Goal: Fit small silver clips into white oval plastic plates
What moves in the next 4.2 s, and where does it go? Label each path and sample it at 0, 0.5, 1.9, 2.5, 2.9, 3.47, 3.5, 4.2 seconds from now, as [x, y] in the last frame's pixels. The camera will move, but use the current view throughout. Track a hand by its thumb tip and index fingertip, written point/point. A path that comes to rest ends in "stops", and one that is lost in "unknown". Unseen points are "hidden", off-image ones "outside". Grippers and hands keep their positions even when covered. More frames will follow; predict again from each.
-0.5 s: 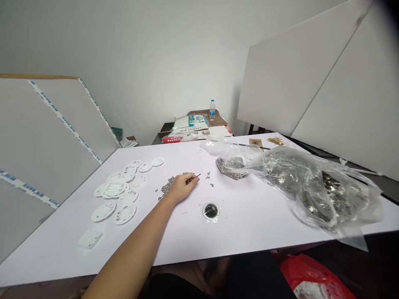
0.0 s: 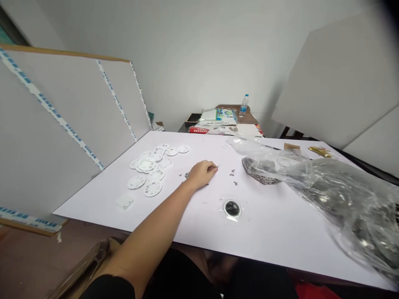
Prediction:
white oval plastic plate: [165, 164] [165, 164] [184, 152] [230, 170] [228, 170] [228, 171] stops
thin metal hand tool: [213, 169] [197, 163] [181, 152] [206, 167] [206, 165] [210, 158] [211, 158] [212, 161]
small silver clip: hidden hidden hidden hidden [209, 167] [219, 167] stops
left hand: [217, 169]/[216, 171] [199, 169]/[198, 167] [189, 154]/[185, 153] [208, 169]/[206, 169] [208, 166]/[208, 168] [218, 164]/[214, 164] [218, 164]/[214, 165] [218, 166]/[219, 164]

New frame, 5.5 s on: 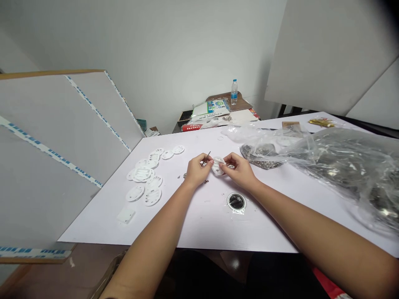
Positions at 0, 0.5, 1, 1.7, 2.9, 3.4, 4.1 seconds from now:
white oval plastic plate: [218, 167] [218, 166] [218, 168] [220, 163] [228, 173] stops
thin metal hand tool: [206, 157] [206, 157] [206, 157] [206, 157] [218, 171] stops
left hand: [213, 162]/[212, 161] [214, 162]/[212, 162] [213, 163]/[211, 163] [216, 161]/[212, 164] [216, 172]/[222, 172] [214, 172]/[216, 178] [214, 174]/[218, 177]
right hand: [220, 165]/[224, 164] [221, 165]/[224, 165] [220, 167]/[223, 167] [219, 169]/[223, 159] [226, 181]/[225, 170] stops

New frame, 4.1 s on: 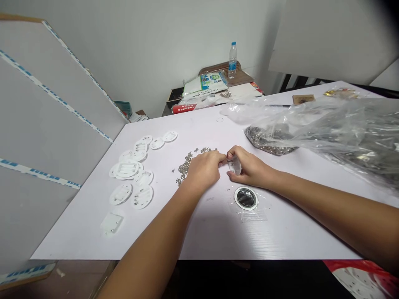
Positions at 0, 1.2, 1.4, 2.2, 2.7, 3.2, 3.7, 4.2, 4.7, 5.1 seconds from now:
white oval plastic plate: [234, 165] [234, 164] [235, 164] [235, 157] [237, 152] [235, 156] stops
thin metal hand tool: [223, 162] [223, 166] [224, 165] [219, 160] [218, 154] [213, 161] [217, 160] [172, 165] [177, 168] [192, 146]
left hand: [215, 165]/[221, 169] [219, 166]/[223, 171] [218, 167]/[222, 172] [231, 161]/[231, 156] [232, 155]/[226, 155] [231, 164]/[223, 163] [229, 162]/[226, 159] [175, 186]/[173, 177] [175, 182]/[176, 182] [199, 152]/[199, 154]
right hand: [231, 173]/[230, 161] [232, 173]/[230, 159] [231, 173]/[230, 160] [239, 142]/[239, 151] [238, 148]/[232, 156] [237, 151]/[231, 161] [232, 154]/[232, 163] stops

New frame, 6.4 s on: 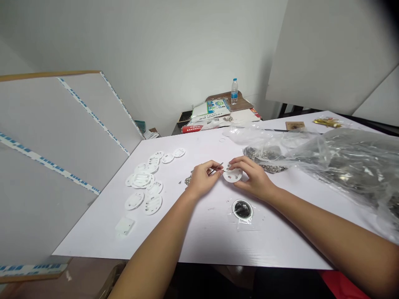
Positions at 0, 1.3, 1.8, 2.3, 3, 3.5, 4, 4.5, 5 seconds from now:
white oval plastic plate: [232, 173] [231, 173] [232, 181] [231, 183] [234, 176] [233, 180] stops
thin metal hand tool: [216, 169] [217, 169] [208, 171] [207, 169] [212, 169] [222, 183] stops
left hand: [224, 171]/[223, 170] [225, 174]/[223, 174] [224, 182]/[217, 182] [222, 184]/[215, 182] [222, 174]/[222, 172] [222, 183]/[227, 185] [222, 183]/[228, 185] [222, 183]/[223, 189] [222, 182]/[230, 183]
right hand: [233, 179]/[230, 171] [231, 181]/[230, 173] [233, 188]/[231, 178] [232, 190]/[229, 180] [237, 184]/[230, 171] [239, 188]/[227, 171] [238, 188]/[227, 174] [239, 188]/[234, 180] [239, 188]/[231, 178]

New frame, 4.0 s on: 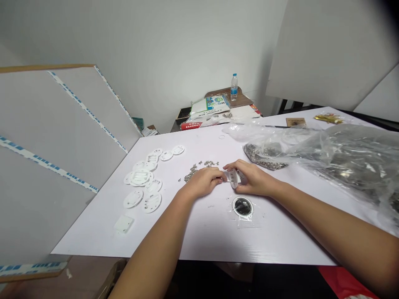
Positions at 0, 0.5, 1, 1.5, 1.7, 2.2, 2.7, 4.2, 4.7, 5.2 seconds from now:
left hand: [222, 180]/[228, 182] [222, 181]/[223, 186] [222, 179]/[230, 180] [223, 179]/[231, 181] [223, 179]/[231, 181] [222, 180]/[229, 184] [220, 181]/[225, 186] [222, 179]/[228, 181] [214, 182]/[223, 186] [216, 181]/[220, 186]
right hand: [239, 185]/[227, 171] [239, 185]/[234, 178] [239, 185]/[231, 175] [240, 185]/[228, 173] [239, 186]/[228, 173] [239, 185]/[231, 176] [239, 184]/[234, 177] [240, 184]/[234, 174] [239, 184]/[234, 176] [239, 183]/[231, 173]

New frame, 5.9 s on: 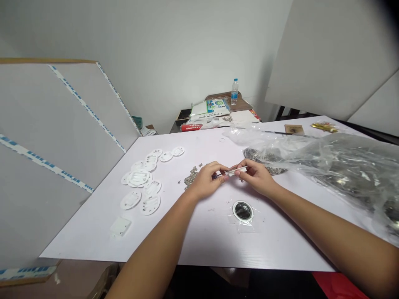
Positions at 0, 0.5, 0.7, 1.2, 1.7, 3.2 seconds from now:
white oval plastic plate: [236, 171] [236, 173] [235, 173] [237, 179] [236, 180] [234, 176]
thin metal hand tool: [221, 175] [224, 167] [225, 167] [227, 169] [227, 170] [221, 168]
left hand: [229, 177]/[231, 171] [231, 174]/[230, 172] [232, 173]/[229, 175] [234, 176]/[231, 176] [233, 177]/[230, 177] [227, 176]/[224, 177]
right hand: [235, 172]/[238, 172] [237, 168]/[233, 176] [234, 173]/[234, 167] [234, 177]/[236, 171] [234, 177]/[236, 174] [231, 180]/[228, 170]

